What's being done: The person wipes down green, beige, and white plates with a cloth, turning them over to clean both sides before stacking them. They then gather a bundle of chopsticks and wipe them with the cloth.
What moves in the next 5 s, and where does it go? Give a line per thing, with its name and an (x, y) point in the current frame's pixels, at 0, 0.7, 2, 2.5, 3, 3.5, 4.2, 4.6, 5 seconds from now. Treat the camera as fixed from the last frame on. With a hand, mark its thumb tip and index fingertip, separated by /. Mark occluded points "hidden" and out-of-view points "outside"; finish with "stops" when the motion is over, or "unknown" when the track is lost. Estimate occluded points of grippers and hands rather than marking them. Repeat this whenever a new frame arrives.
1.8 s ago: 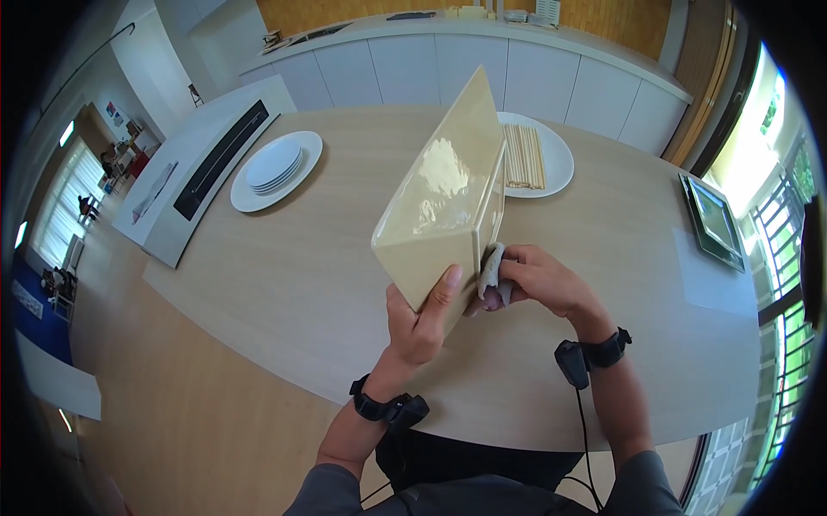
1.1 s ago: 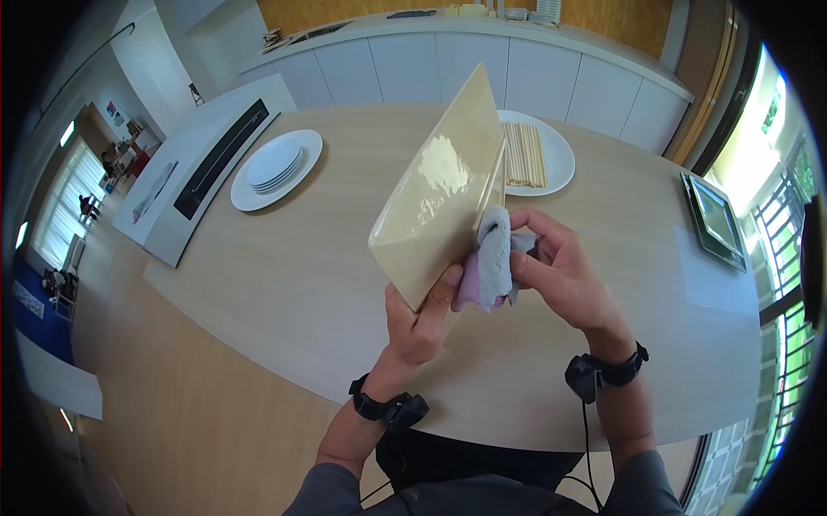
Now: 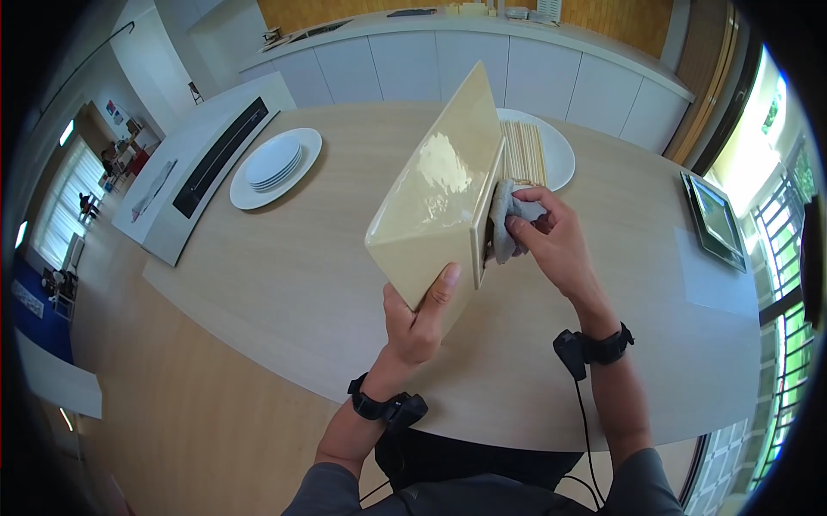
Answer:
gray and purple cloth: (509, 219) (507, 231) (503, 198) (468, 228) (475, 263) (492, 277) (516, 187) (518, 142) (497, 134)
right hand: (513, 216)/(515, 200) (512, 226)/(511, 209) (509, 227)/(510, 190) (481, 270)/(463, 231) (481, 292)/(478, 265) (493, 289)/(499, 274) (519, 174)/(511, 172) (525, 148)/(517, 126) (505, 151)/(499, 124)

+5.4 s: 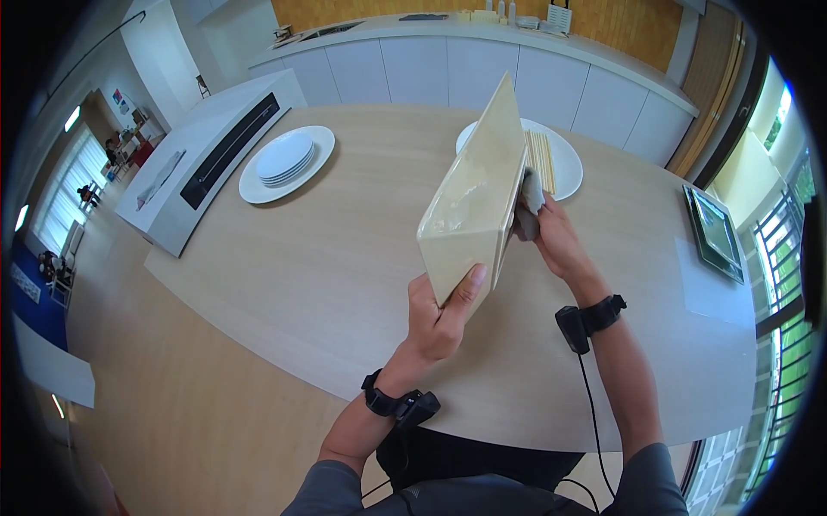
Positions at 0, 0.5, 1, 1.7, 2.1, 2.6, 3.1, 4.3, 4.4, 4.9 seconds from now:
beige patterned square plate: (476, 205) (471, 206) (496, 204) (536, 228) (551, 245) (560, 260) (564, 263) (555, 276) stops
gray and purple cloth: (529, 205) (519, 262) (554, 261) (596, 257) (618, 261) (618, 257) (625, 257) (628, 278) stops
left hand: (474, 268)/(481, 263) (472, 268)/(479, 265) (492, 276)/(494, 273) (524, 315)/(546, 270) (533, 329)/(571, 292) (549, 336)/(581, 301) (560, 336)/(584, 305) (558, 350)/(585, 320) stops
right hand: (529, 201)/(513, 192) (522, 249)/(509, 251) (565, 247)/(552, 225) (618, 210)/(591, 220) (628, 202)/(599, 225) (618, 226)/(611, 246) (624, 238)/(611, 239) (614, 263)/(609, 265) stops

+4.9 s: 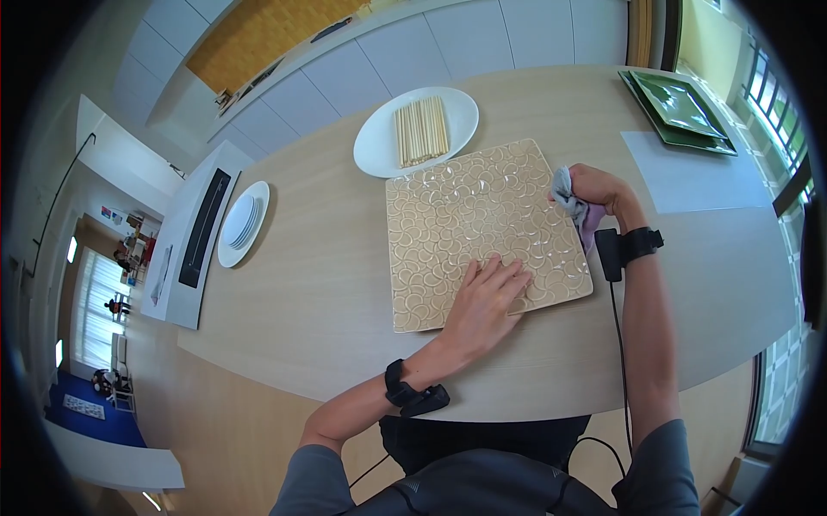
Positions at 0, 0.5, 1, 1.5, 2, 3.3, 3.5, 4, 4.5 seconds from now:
beige patterned square plate: (481, 233) (485, 234) (481, 233) (481, 234) (483, 234) (739, 251) stops
gray and purple cloth: (575, 204) (579, 202) (603, 230) (600, 261) (581, 243) (781, 274) stops
left hand: (513, 313)/(528, 272) (442, 242)/(434, 221) (388, 231)/(378, 220) (394, 233)/(406, 239) (396, 235)/(405, 237) (717, 246)/(714, 246) (721, 245)/(718, 246) stops
right hand: (554, 194)/(551, 201) (553, 187)/(553, 197) (590, 194)/(600, 212) (578, 226)/(573, 226) (569, 224)/(563, 227) (783, 256)/(777, 257) stops

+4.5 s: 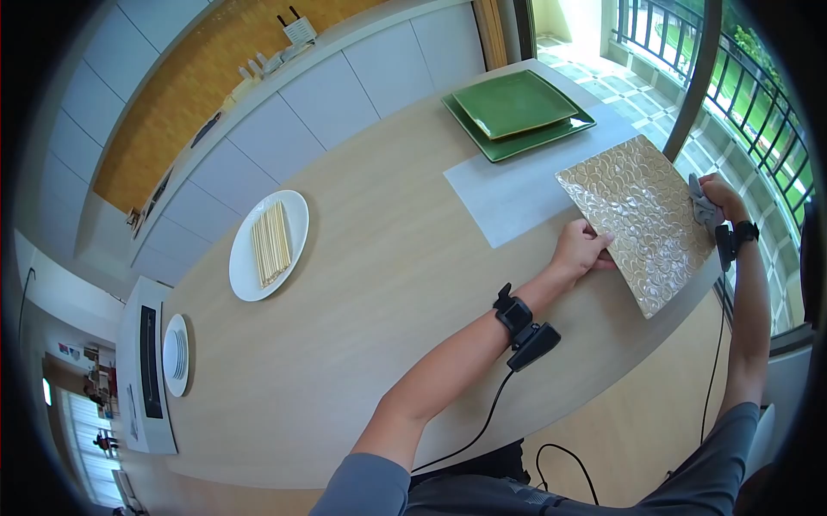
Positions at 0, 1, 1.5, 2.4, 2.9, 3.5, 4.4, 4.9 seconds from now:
gray and purple cloth: (703, 205) (509, 200) (416, 252) (362, 240) (293, 326) (206, 356) (199, 358) (229, 384)
large white embossed round plate: (177, 355) (177, 355) (177, 355) (177, 355) (177, 355) (177, 355) (179, 364) (197, 385)
stack of small white plates: (176, 355) (176, 355) (176, 355) (176, 355) (176, 355) (176, 355) (176, 362) (191, 383)
small white round plate: (169, 355) (169, 355) (169, 355) (169, 355) (169, 355) (169, 355) (170, 360) (186, 380)
left hand: (612, 230)/(608, 231) (445, 244)/(445, 239) (402, 278)/(401, 278) (231, 348)/(239, 347) (182, 404)/(185, 403) (165, 397)/(171, 394) (168, 388)/(176, 392) (183, 406)/(192, 411)
right hand: (700, 191)/(691, 191) (506, 180)/(490, 194) (429, 216)/(414, 219) (361, 226)/(354, 221) (279, 306)/(283, 297) (187, 339)/(193, 341) (184, 350)/(185, 344) (211, 375)/(211, 363)

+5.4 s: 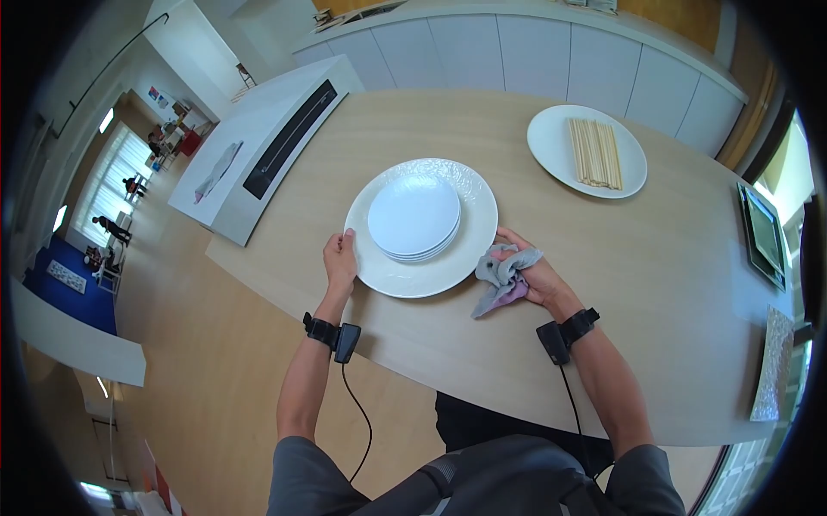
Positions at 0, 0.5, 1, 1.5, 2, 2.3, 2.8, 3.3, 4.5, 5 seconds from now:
gray and purple cloth: (504, 277) (517, 288) (528, 289) (541, 294) (679, 283) (677, 281) (680, 278) (691, 276) (625, 246) (614, 251)
large white embossed round plate: (421, 228) (437, 236) (451, 236) stops
stack of small white plates: (415, 222) (431, 228) (444, 228) stops
small white round plate: (413, 214) (429, 221) (443, 221) (440, 224) (440, 224) (432, 224) (454, 199) (622, 265) (625, 262) (623, 259)
left hand: (349, 231)/(354, 242) (362, 235)/(367, 245) (374, 234)/(378, 245) (370, 236)/(368, 245) (408, 227)/(390, 236) (405, 228)/(387, 233) (411, 192)/(407, 192) (596, 252)/(592, 242) (599, 248)/(603, 238) (591, 241)/(604, 238)
right hand: (495, 252)/(487, 230) (512, 265)/(503, 240) (524, 266)/(513, 242) (541, 268)/(533, 245) (704, 269)/(689, 254) (696, 271)/(687, 256) (697, 269)/(687, 256) (700, 268)/(697, 256) (645, 264)/(645, 254) (623, 277)/(614, 258)

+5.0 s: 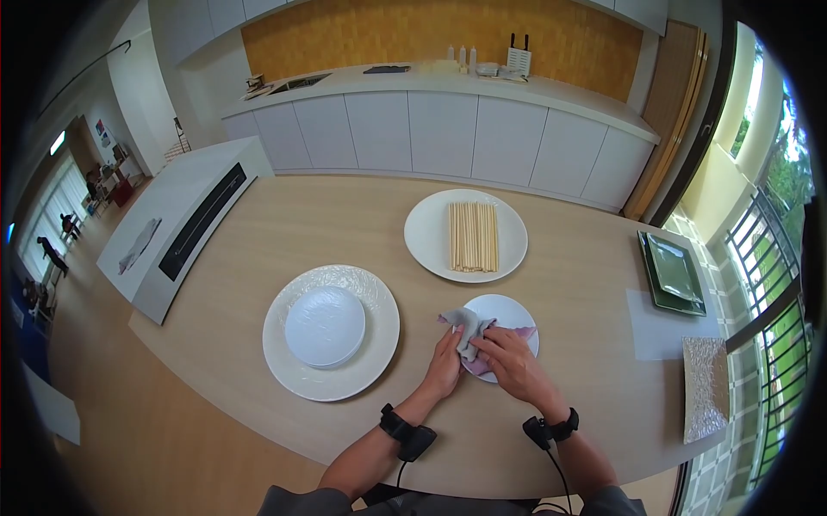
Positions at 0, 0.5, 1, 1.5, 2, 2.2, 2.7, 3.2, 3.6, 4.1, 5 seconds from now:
gray and purple cloth: (478, 337) (495, 333) (483, 332) (496, 330) (480, 339) (486, 328) (493, 323) (488, 323) (489, 319) (487, 324) (503, 308)
small white round plate: (498, 338) (491, 335) (500, 344) (491, 337) (501, 344) (504, 349) (487, 332) (477, 321) (476, 326) (477, 346) (484, 321)
left hand: (460, 327)/(475, 322) (459, 323)/(474, 317) (460, 323)/(481, 322) (456, 319)/(474, 318) (462, 324)/(485, 326) (466, 328)/(485, 328) (453, 320)/(469, 316) (438, 314)/(454, 307) (439, 313)/(461, 317) (445, 313)/(464, 321) (449, 323)/(462, 327)
right hand: (490, 359)/(478, 344) (508, 355)/(504, 338) (487, 357)/(480, 332) (509, 353)/(506, 334) (484, 366)/(478, 343) (489, 353)/(488, 328) (508, 346)/(507, 321) (516, 335)/(507, 316) (519, 328)/(516, 311) (514, 333)/(508, 322) (523, 324)/(519, 312)

